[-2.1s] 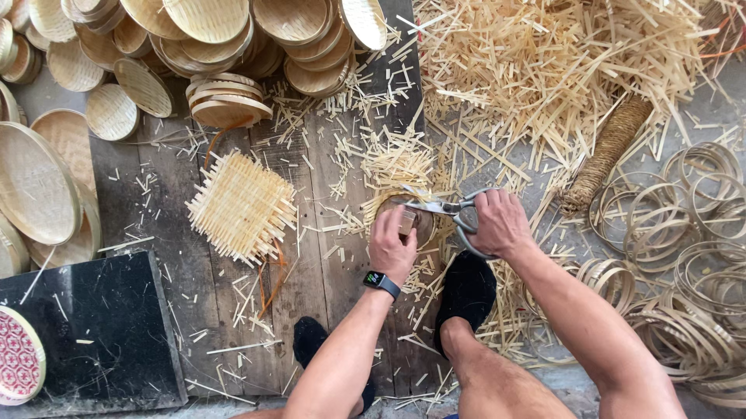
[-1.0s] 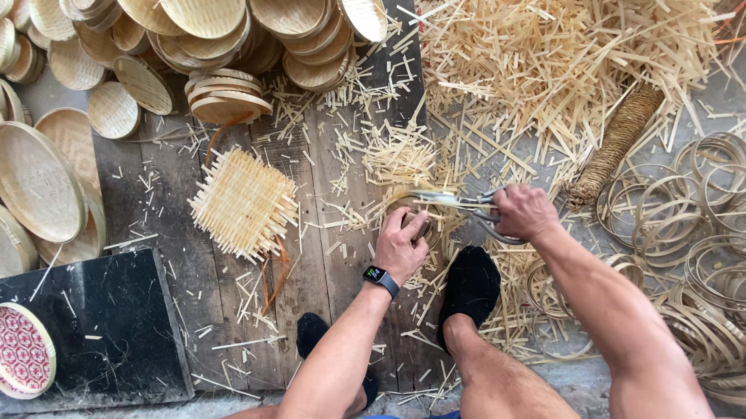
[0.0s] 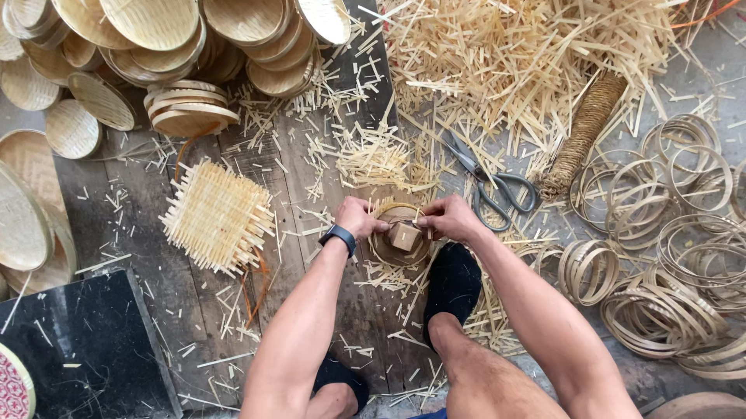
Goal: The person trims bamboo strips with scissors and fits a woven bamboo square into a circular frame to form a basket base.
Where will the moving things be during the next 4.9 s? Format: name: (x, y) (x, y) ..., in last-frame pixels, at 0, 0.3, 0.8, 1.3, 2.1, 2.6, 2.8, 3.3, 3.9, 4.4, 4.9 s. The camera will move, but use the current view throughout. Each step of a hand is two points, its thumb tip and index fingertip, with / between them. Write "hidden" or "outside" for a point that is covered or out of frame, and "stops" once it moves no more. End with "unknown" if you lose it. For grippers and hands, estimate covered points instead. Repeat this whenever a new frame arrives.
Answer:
large metal scissors: (487, 183) (487, 183) (487, 183) (487, 183) (446, 208) (443, 208) (441, 204) (445, 206) (473, 197) (493, 195) (483, 195)
round wooden mold with block handle: (400, 235) (401, 235) (400, 235) (389, 232) (384, 221) (383, 224) (384, 222) (389, 224) (389, 225) (392, 226) (397, 236)
small round woven bamboo basket: (399, 234) (399, 235) (399, 235) (389, 232) (383, 220) (383, 223) (384, 221) (389, 223) (388, 225) (392, 226) (398, 235)
left hand: (386, 227)/(372, 211) (386, 225)/(369, 211) (384, 248)/(375, 236) (359, 235)/(342, 220) (395, 236)/(379, 208) (402, 229)/(386, 205) (397, 231)/(389, 206) (392, 238)/(387, 213) (378, 243)/(393, 219) (391, 221)/(365, 204) (380, 214)/(377, 206)
right hand: (420, 222)/(421, 218) (420, 218)/(423, 217) (422, 234)/(424, 235) (448, 221)/(459, 222) (454, 222)/(475, 203) (453, 217)/(473, 200) (456, 209)/(475, 199) (469, 209)/(484, 199) (494, 203)/(502, 205) (487, 223)/(521, 207) (420, 218)/(420, 218)

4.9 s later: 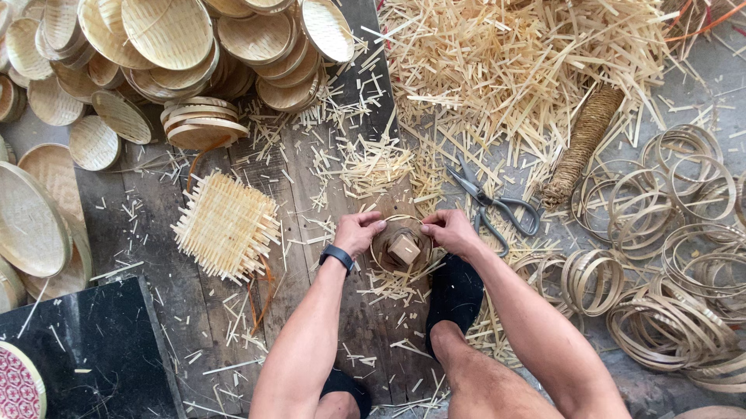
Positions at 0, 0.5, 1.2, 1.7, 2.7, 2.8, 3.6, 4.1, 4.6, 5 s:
round wooden mold with block handle: (401, 246) (399, 240) (396, 245) (390, 252) (418, 242) (415, 243) (387, 232) (386, 229) stops
small round woven bamboo basket: (401, 244) (399, 241) (396, 246) (391, 254) (263, 45) outside outside stops
woven bamboo square: (226, 227) (226, 227) (226, 227) (226, 227) (226, 227) (226, 227) (222, 215) (249, 237) (263, 235) (269, 231)
left hand: (383, 224)/(380, 216) (372, 221)/(372, 221) (367, 250)/(371, 248) (373, 259)/(378, 258) (279, 159)/(276, 150) (315, 178)/(322, 178) (260, 244)/(239, 229) (261, 268)/(258, 268) (251, 263)/(243, 265) (261, 257)/(257, 262)
right hand: (423, 228)/(423, 227) (425, 236)/(427, 238) (422, 250)/(423, 241) (417, 245)/(425, 237) (430, 239)/(425, 244) (426, 239)/(421, 245) (419, 236)/(412, 246) stops

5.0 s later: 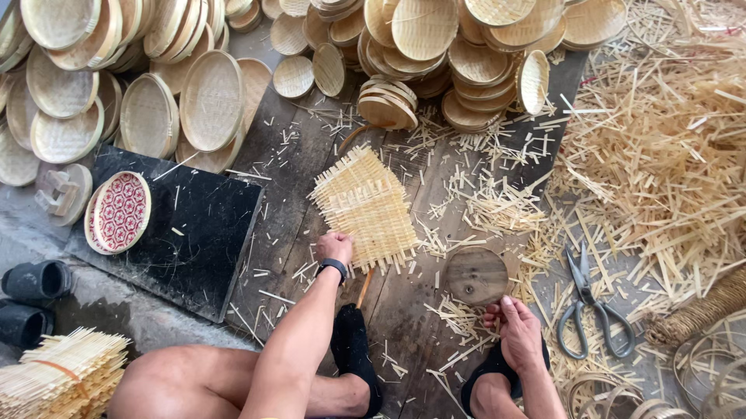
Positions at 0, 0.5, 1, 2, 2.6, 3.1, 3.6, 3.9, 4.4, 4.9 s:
woven bamboo square: (372, 221) (459, 261) (477, 279) (476, 274) (480, 274) (493, 288) stops
thin bamboo ring: hidden hidden hidden hidden hidden hidden outside (564, 366) outside outside
left hand: (352, 238)/(346, 240) (423, 250)/(419, 241) (449, 267)/(442, 254) (448, 270)/(444, 256) (448, 269)/(445, 256) (424, 255)/(408, 237) (494, 262)/(493, 250) (551, 290)/(554, 295) (499, 278)/(495, 355) (481, 271)/(475, 342)
right hand: (507, 300)/(497, 302) (526, 292)/(514, 286) (519, 289)/(508, 293) (504, 291)/(509, 290) (507, 289)/(514, 290) (721, 399)/(730, 402) (686, 416)/(683, 415) (573, 412)/(593, 392) (492, 359)/(497, 350) (493, 354)/(501, 338)

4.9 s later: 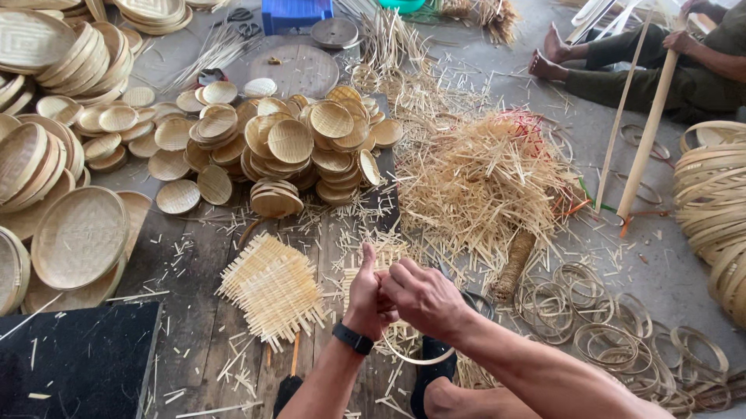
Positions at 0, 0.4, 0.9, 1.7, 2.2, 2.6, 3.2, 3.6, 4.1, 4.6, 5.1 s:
woven bamboo square: (379, 305) (379, 305) (379, 305) (379, 305) (379, 305) (379, 305) (379, 305) (379, 305) (372, 289) (373, 297) (370, 295)
thin bamboo ring: (417, 327) (379, 254) (376, 278) (370, 289) (373, 298) (371, 295) (374, 301) (373, 299) (374, 295) (372, 300) (370, 300)
left hand: (363, 247)/(377, 287) (340, 231)/(347, 244) (360, 250)/(351, 266) (348, 289)/(346, 287) (350, 302)/(347, 299) (350, 298)/(346, 295) (351, 304)/(347, 301) (352, 301)/(348, 299) (379, 277)/(378, 274) (374, 276)/(371, 277) (370, 279)/(368, 282)
right hand: (390, 293)/(390, 280) (421, 232)/(401, 246) (401, 246)/(414, 271) (393, 286)/(397, 285) (396, 295)/(397, 292) (394, 296)/(396, 293) (395, 297)/(396, 295) (395, 297)/(397, 294) (369, 313)/(368, 331) (366, 323)/(361, 335) (387, 286)/(389, 293)

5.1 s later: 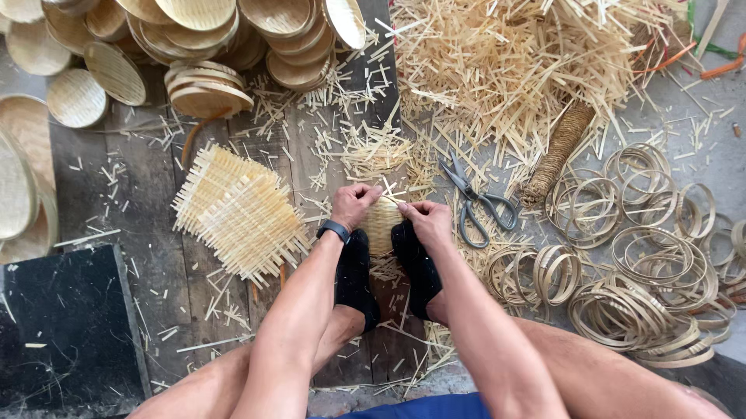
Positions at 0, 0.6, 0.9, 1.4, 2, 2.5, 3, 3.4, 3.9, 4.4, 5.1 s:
large metal scissors: (474, 200) (474, 200) (470, 206) (461, 229) (441, 221) (442, 214) (432, 218) (442, 219) (430, 210) (429, 210) (434, 214)
left hand: (380, 192)/(378, 193) (371, 253)/(377, 249) (387, 241)/(367, 215) (387, 232)/(384, 208) (392, 233)/(377, 208) (383, 239)/(389, 210) (400, 236)/(397, 206) (398, 238)/(386, 208) (384, 243)/(396, 217) (396, 237)/(379, 210) (383, 242)/(388, 214)
right hand: (402, 205)/(405, 211) (512, 227)/(518, 223) (475, 234)/(490, 210) (455, 245)/(479, 247) (463, 225)/(471, 218) (456, 228)/(476, 210) (447, 231)/(464, 217) (458, 222)/(474, 216) (442, 228)/(465, 208) (439, 225)/(457, 204) (463, 216)/(474, 216)

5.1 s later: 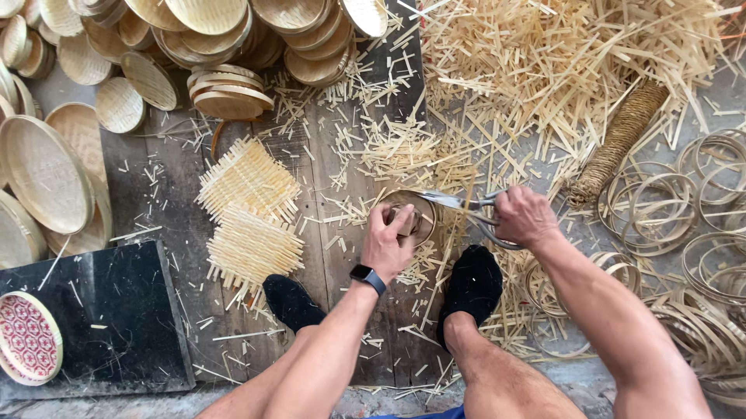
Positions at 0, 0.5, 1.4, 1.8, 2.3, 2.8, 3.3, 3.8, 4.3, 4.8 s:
large metal scissors: (466, 205) (467, 205) (513, 185) stops
round wooden mold with block handle: (406, 219) (405, 220) (406, 223) (415, 231) (416, 222) (413, 226) (440, 224) (451, 229) (402, 228) (402, 219)
woven bamboo square: (406, 218) (405, 219) (406, 223) (414, 231) (415, 225) (413, 227) (411, 233) outside outside hidden
thin bamboo ring: (406, 219) (405, 219) (406, 223) (414, 231) (415, 225) (413, 227) (411, 233) outside outside hidden
left hand: (403, 236)/(410, 207) (401, 232)/(404, 206) (390, 208)/(378, 198) (399, 216)/(393, 211) (393, 234)/(401, 233) (395, 236)/(396, 224) (385, 216)/(389, 212) (306, 99)/(329, 113) (377, 223)/(367, 213) (244, 254)/(222, 280)
right hand: (499, 208)/(513, 208) (497, 210)/(508, 204) (513, 206)/(545, 194) (437, 219)/(441, 222) (439, 236)/(438, 241) (432, 233)/(440, 231) (452, 226)/(449, 225) (461, 233)/(458, 232) (419, 234)/(418, 229) (420, 233)/(422, 227)

